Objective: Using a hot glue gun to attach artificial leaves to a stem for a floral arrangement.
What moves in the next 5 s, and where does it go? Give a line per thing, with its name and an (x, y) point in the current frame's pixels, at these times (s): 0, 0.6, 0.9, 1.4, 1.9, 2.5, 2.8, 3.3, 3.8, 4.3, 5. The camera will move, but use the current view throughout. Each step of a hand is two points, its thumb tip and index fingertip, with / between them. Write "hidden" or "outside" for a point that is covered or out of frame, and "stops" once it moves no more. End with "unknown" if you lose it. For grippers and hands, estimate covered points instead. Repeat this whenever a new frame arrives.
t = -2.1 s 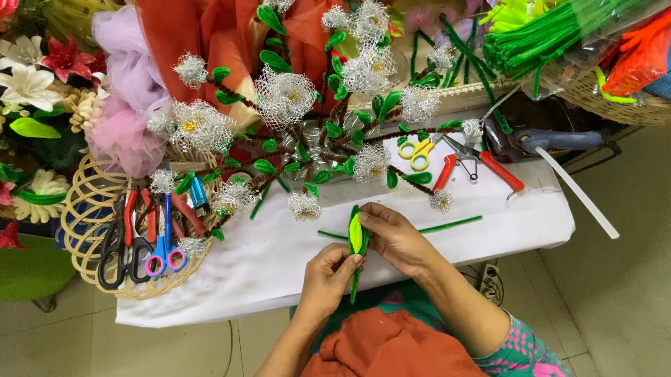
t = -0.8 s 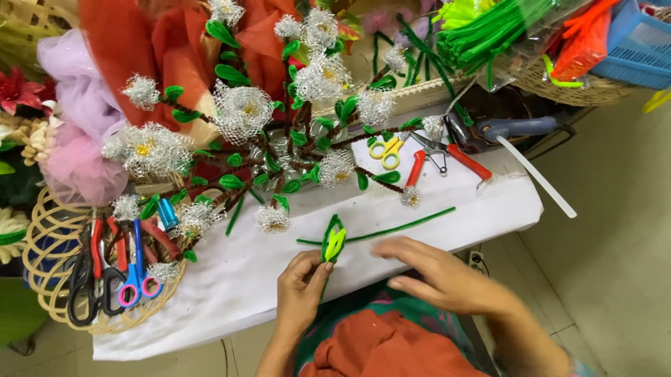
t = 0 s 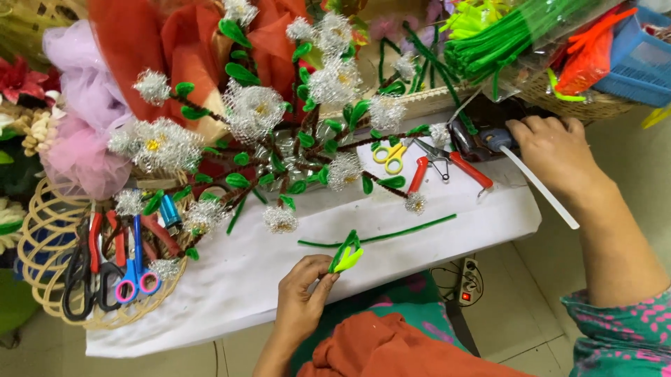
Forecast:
green and neon yellow pipe cleaner leaf: (345, 258) (361, 256) (367, 257) (373, 259) (366, 257) (361, 259) (361, 258) (362, 257) (362, 257) (361, 256) (355, 260)
blue-grey hot glue gun: (505, 137) (570, 153) (620, 214) (491, 266) (449, 262) (441, 264) (438, 263) (436, 264) (441, 262) (442, 261) (498, 232)
left hand: (334, 274)/(338, 269) (348, 272)/(351, 266) (354, 274)/(358, 265) (358, 276)/(361, 270) (350, 275)/(352, 269) (346, 277)/(348, 271) (346, 277)/(348, 271) (346, 275)/(348, 267) (347, 276)/(350, 269) (346, 277)/(349, 268) (343, 278)/(346, 275)
right hand: (522, 141)/(509, 123) (571, 179)/(579, 148) (602, 232)/(621, 218) (472, 284)/(485, 266) (440, 284)/(464, 264) (432, 284)/(456, 265) (429, 282)/(452, 264) (428, 280)/(455, 266) (431, 279)/(457, 265) (432, 277)/(458, 261) (481, 259)/(491, 235)

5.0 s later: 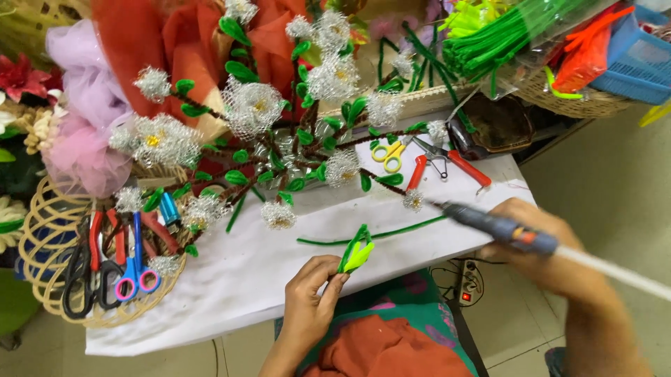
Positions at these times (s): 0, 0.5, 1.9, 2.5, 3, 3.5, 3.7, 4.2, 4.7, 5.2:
green and neon yellow pipe cleaner leaf: (355, 256) (355, 256) (353, 247) stops
blue-grey hot glue gun: (498, 227) (528, 134) (501, 135) stops
left hand: (343, 274)/(346, 271) (344, 277)/(348, 278) (348, 270)/(351, 271) (347, 266)/(352, 268) (344, 263)/(352, 257) (347, 262)/(355, 261) (348, 263)/(356, 259) (346, 261)/(354, 269) stops
right hand: (481, 255)/(491, 231) (520, 158)/(533, 135) (357, 255)/(360, 239) (361, 248)/(369, 246) (364, 243)/(363, 249) (365, 243)/(362, 243) (369, 240)/(364, 239) (368, 243)/(370, 213) (365, 247)/(367, 236) (362, 250)/(368, 212)

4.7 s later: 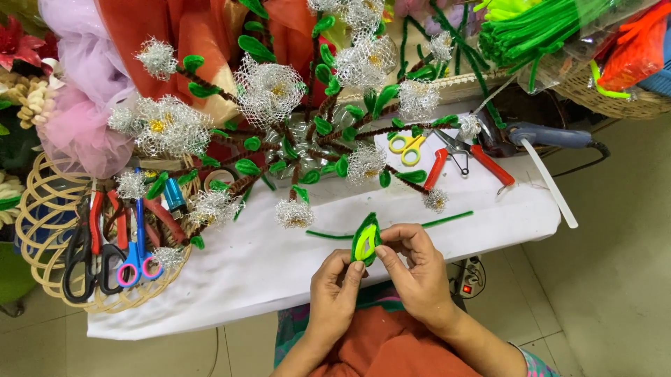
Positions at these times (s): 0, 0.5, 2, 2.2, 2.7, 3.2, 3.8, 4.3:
left hand: (360, 263)/(364, 273) (362, 264)/(365, 273) (358, 252)/(357, 236) (358, 248)/(355, 236) (354, 247)/(348, 240) (352, 244)/(348, 241) stops
right hand: (381, 249)/(384, 238) (377, 253)/(386, 213) (371, 260)/(379, 244) (370, 260)/(377, 244) (372, 255)/(375, 241) (369, 254)/(372, 232) (367, 257)/(366, 231) (366, 257)/(363, 232)

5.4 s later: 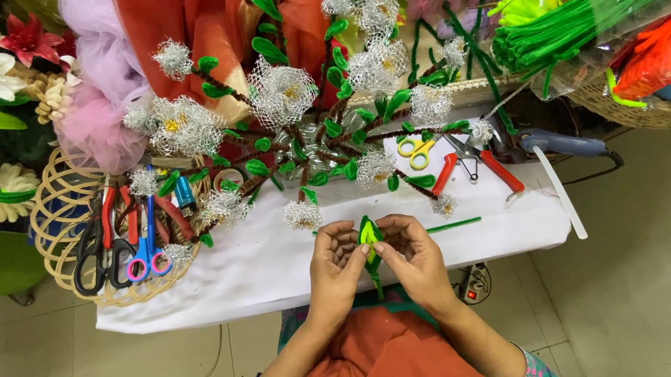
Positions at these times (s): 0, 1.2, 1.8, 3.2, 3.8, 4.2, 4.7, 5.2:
left hand: (365, 246)/(352, 227) (359, 235)/(359, 235) (361, 237)/(357, 223) (368, 247)/(369, 253) (372, 261)/(377, 258) (380, 266)/(381, 255) (368, 253)/(368, 250) (370, 258)/(370, 254)
right hand: (377, 245)/(379, 224) (375, 248)/(378, 226) (381, 241)/(386, 220) (381, 237)/(384, 218) (378, 234)/(378, 217) (376, 236)/(376, 214) (386, 225)/(378, 220) (369, 245)/(371, 228)

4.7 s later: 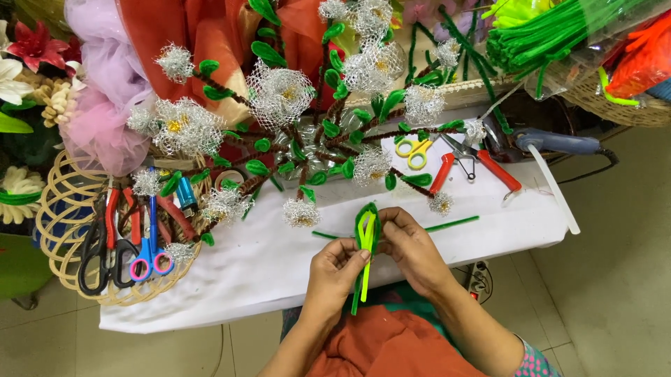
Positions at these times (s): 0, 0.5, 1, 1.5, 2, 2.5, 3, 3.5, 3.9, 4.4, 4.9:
green and neon yellow pipe cleaner leaf: (367, 242) (370, 241) (367, 241) (368, 241) (367, 238) (363, 241) (352, 241) (359, 249) (353, 245) (342, 231) (346, 233)
blue-grey hot glue gun: (543, 140) (543, 140) (543, 140) (543, 140) (543, 140) (543, 140) (543, 140) (543, 140) (542, 142) (639, 171) outside
left hand: (367, 253)/(367, 250) (370, 257)/(369, 253) (368, 256)/(360, 259) (368, 256)/(359, 261) (362, 261)/(357, 260) (363, 255)/(355, 256) (353, 255)/(347, 256) (360, 268)/(353, 269) (354, 261)/(347, 263) (344, 247)/(338, 249) (346, 248)/(341, 249)
right hand: (384, 225)/(377, 220) (368, 245)/(370, 228) (377, 235)/(389, 218) (381, 236)/(384, 230) (375, 262)/(368, 261) (470, 240)/(476, 238) (472, 245)/(476, 233) (564, 165)/(568, 113) (574, 153)/(560, 140) (628, 204)/(637, 181) outside

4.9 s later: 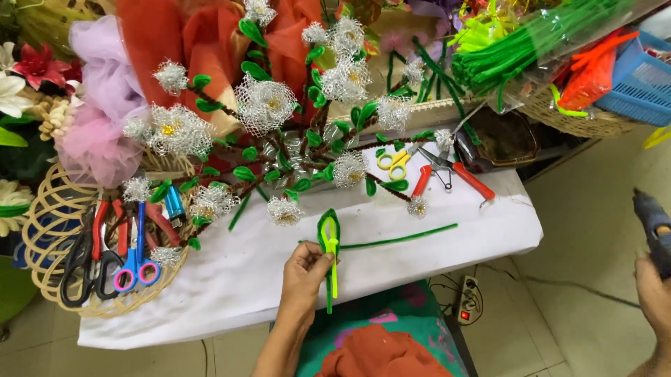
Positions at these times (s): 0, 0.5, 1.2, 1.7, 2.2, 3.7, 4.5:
blue-grey hot glue gun: (656, 230) (444, 252) (365, 242) stops
right hand: (643, 256)/(645, 246) (442, 276)/(440, 261) (374, 264)/(382, 256) (372, 261)/(384, 256) stops

